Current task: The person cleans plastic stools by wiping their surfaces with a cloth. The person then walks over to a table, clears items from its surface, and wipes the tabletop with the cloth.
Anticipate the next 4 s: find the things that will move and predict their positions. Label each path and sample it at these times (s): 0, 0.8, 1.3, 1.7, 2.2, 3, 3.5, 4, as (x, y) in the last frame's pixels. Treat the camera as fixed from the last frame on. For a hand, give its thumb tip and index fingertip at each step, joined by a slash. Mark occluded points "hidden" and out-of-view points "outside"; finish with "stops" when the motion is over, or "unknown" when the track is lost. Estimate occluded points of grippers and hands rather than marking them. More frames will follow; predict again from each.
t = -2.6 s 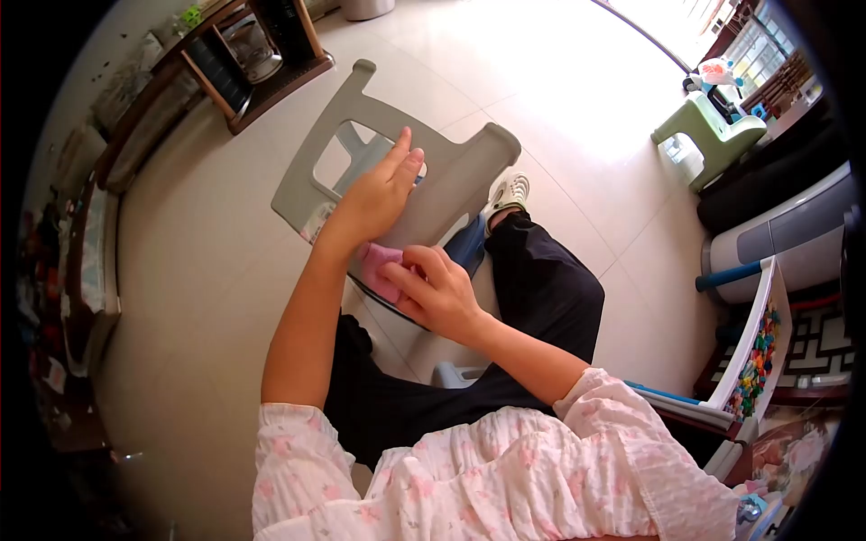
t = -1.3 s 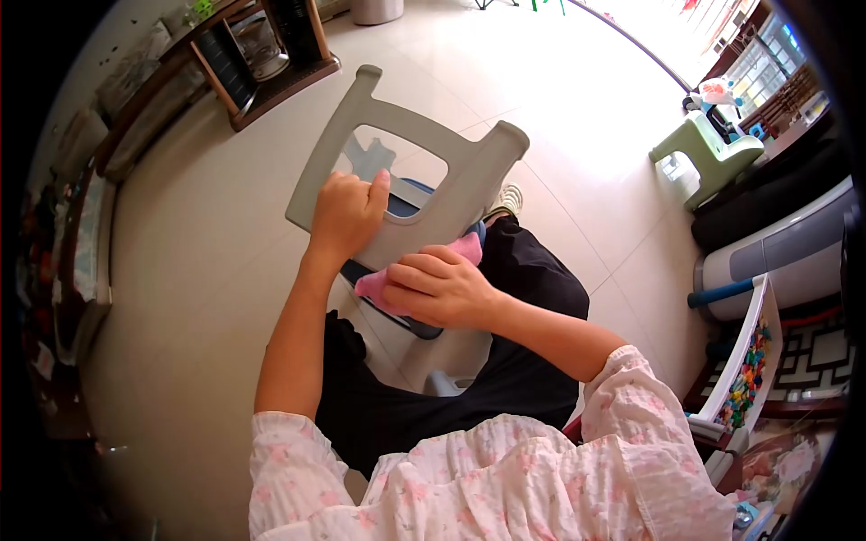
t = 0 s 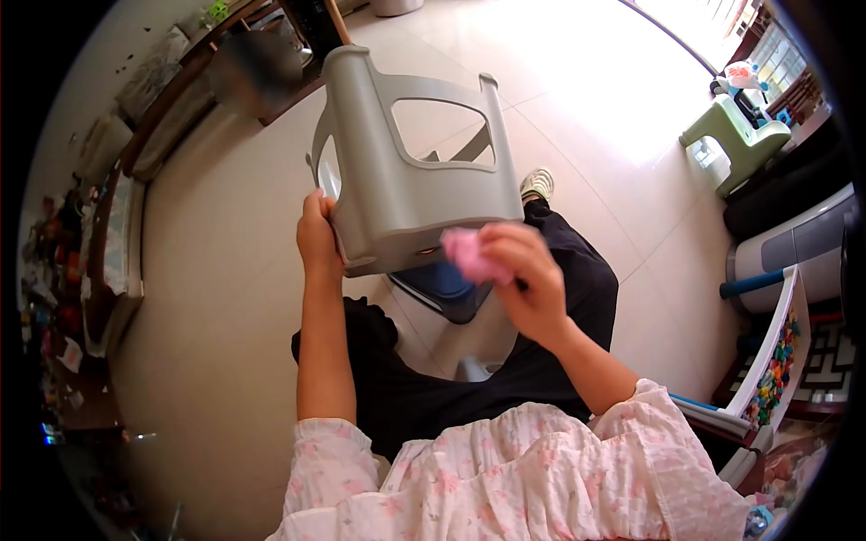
gray plastic stool: (410, 169) (422, 190) (395, 179) (395, 179) (395, 179) (395, 179) (409, 176) (416, 173)
pink cleaning cloth: (474, 254) (557, 213) (480, 162) (467, 194) (479, 155) (539, 204) (444, 239) (462, 226)
left hand: (314, 186)/(336, 209) (358, 243)/(376, 244) (485, 219)/(457, 172) (428, 182)/(423, 167) (412, 130)/(401, 115) (427, 168)/(416, 115) (400, 183)/(386, 212) (394, 193)/(395, 218)
right hand: (495, 272)/(487, 247) (580, 184)/(571, 171) (520, 149)/(488, 128) (546, 154)/(500, 144) (559, 170)/(553, 130) (580, 199)/(571, 171) (425, 272)/(414, 235) (436, 264)/(426, 228)

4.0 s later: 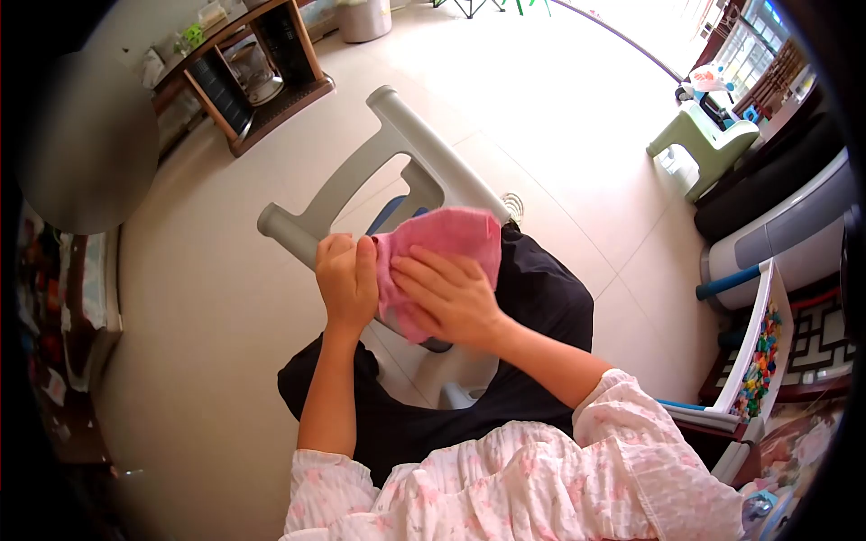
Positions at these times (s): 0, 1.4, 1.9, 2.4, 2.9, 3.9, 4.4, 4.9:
gray plastic stool: (390, 214) (399, 239) (398, 246) (391, 226) (388, 238) (376, 224) (393, 242) (397, 228)
pink cleaning cloth: (437, 264) (457, 224) (448, 179) (458, 274) (377, 188) (434, 247) (416, 137) (481, 289)
left hand: (369, 235)/(371, 258) (427, 262)/(397, 276) (417, 273)/(385, 280) (412, 255)/(382, 277) (429, 249)/(408, 268) (406, 231)/(392, 257) (398, 259)/(386, 285) (407, 244)/(397, 258)
right hand: (413, 302)/(402, 268) (468, 224)/(447, 191) (458, 181)/(466, 133) (465, 309)/(482, 253) (373, 218)/(344, 190) (457, 281)/(441, 246) (429, 158)/(415, 133) (485, 314)/(484, 272)

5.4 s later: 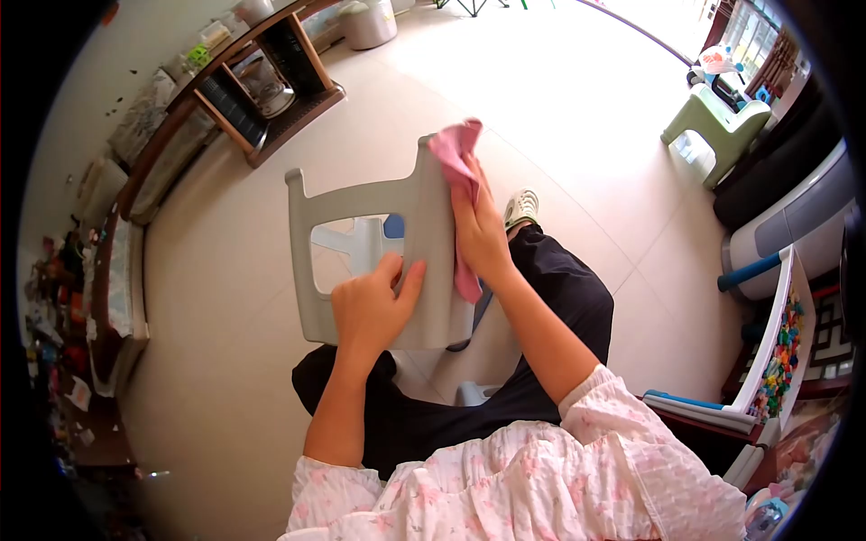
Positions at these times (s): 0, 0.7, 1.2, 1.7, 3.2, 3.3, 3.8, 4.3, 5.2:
gray plastic stool: (388, 257) (365, 236) (377, 235) (378, 237) (395, 242) (391, 242) (385, 234) (411, 232) (390, 235)
pink cleaning cloth: (460, 183) (490, 276) (476, 228) (434, 262) (416, 152) (430, 192) (453, 279) (507, 263) (500, 306)
left hand: (421, 263)/(396, 281) (311, 255)/(324, 280) (309, 280)/(329, 271) (325, 296)/(345, 284) (336, 295)/(359, 285) (331, 295)/(354, 286) (368, 254)/(366, 245) (425, 249)/(399, 276) (387, 263)/(368, 288)
right hand: (456, 186)/(465, 152) (492, 303)/(489, 265) (476, 246)/(479, 220) (443, 284)/(429, 256) (434, 167)/(425, 144) (456, 210)/(442, 180) (474, 307)/(464, 282) (508, 304)/(504, 276) (521, 293)/(501, 280)

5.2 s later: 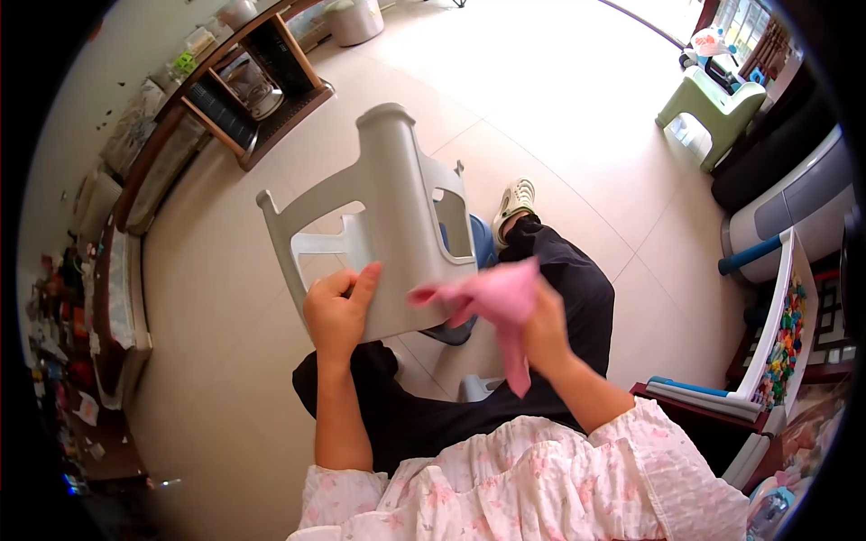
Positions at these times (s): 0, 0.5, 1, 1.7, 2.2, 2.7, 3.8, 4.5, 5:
gray plastic stool: (379, 234) (405, 240) (377, 218) (371, 238) (370, 245) (361, 248) (378, 250) (373, 250) (361, 244)
pink cleaning cloth: (494, 302) (383, 171) (405, 288) (442, 220) (359, 133) (344, 175) (403, 131) (394, 206) (419, 263)
left hand: (377, 263)/(360, 289) (376, 268)/(378, 303) (339, 285)/(368, 290) (332, 303)/(349, 287) (334, 304)/(367, 302) (333, 307)/(370, 308) (411, 269)/(388, 289) (367, 281)/(354, 303) (372, 261)/(359, 287)
right hand: (515, 288)/(495, 275) (407, 194)/(397, 160) (419, 317)/(404, 280) (450, 237)/(443, 215) (377, 146)/(367, 139) (361, 191)/(331, 168) (420, 145)/(408, 132) (413, 234)/(391, 211) (440, 292)/(426, 271)

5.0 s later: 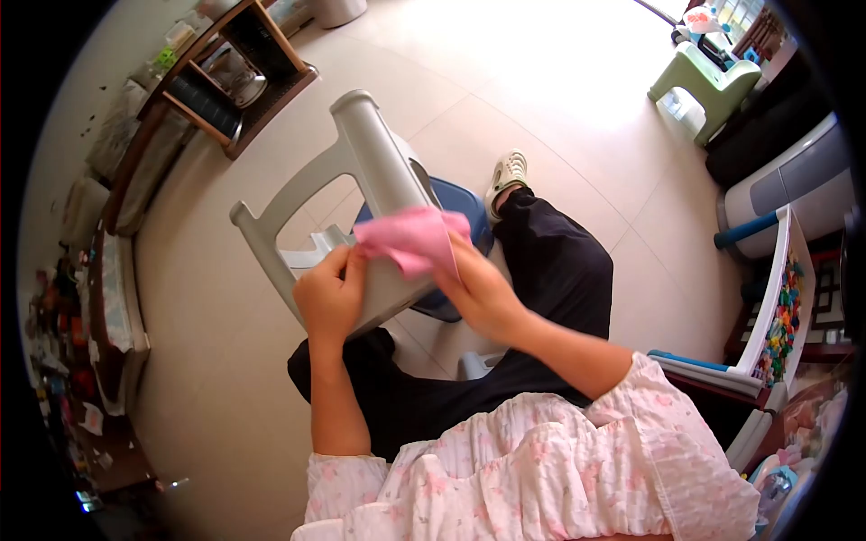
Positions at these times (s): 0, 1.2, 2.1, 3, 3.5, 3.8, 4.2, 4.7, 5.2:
gray plastic stool: (352, 223) (341, 222) (355, 227) (374, 231) (385, 238) (391, 225) (349, 219) (376, 222) (358, 205)
pink cleaning cloth: (413, 239) (440, 202) (431, 201) (513, 243) (307, 204) (397, 151) (442, 198) (392, 106) (489, 267)
left hand: (364, 240)/(352, 268) (313, 306)/(337, 284) (329, 290)/(357, 280) (329, 292)/(359, 300) (338, 285)/(369, 292) (329, 284)/(358, 287) (382, 235)/(377, 229) (404, 235)/(386, 265) (367, 255)/(355, 274)
right hand: (436, 269)/(421, 247) (449, 202)/(450, 186) (452, 212)/(442, 180) (524, 231)/(510, 208) (332, 233)/(285, 217) (426, 137)/(390, 118) (462, 218)/(457, 201) (403, 119)/(390, 105) (509, 259)/(492, 246)

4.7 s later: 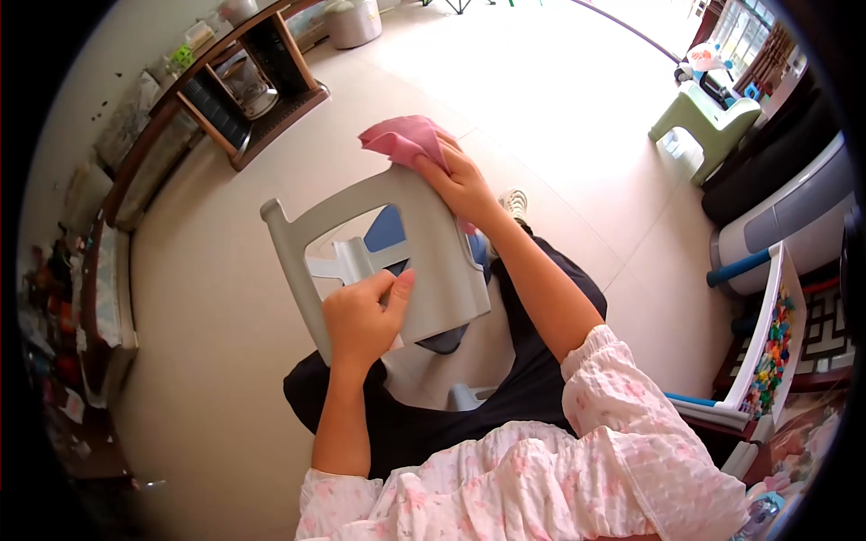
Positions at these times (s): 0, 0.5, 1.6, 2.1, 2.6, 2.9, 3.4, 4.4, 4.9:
gray plastic stool: (386, 257) (368, 238) (383, 255) (375, 256) (376, 249) (374, 246) (365, 244) (390, 228) (383, 247)
pink cleaning cloth: (409, 143) (491, 307) (457, 239) (382, 159) (320, 302) (409, 273) (423, 196) (364, 330) (523, 208)
left hand: (412, 272)/(392, 298) (374, 287)/(361, 305) (356, 316)/(372, 299) (362, 317)/(369, 292) (359, 311)/(364, 289) (344, 305)/(357, 289) (321, 293)/(343, 279) (342, 313)/(356, 299) (333, 298)/(357, 290)
right hand: (419, 157)/(407, 142) (511, 301)/(495, 287) (482, 241)/(473, 213) (385, 182)/(364, 165) (349, 276)/(328, 261) (423, 320)/(405, 295) (449, 212)/(439, 193) (383, 354)/(357, 331) (529, 225)/(523, 195)

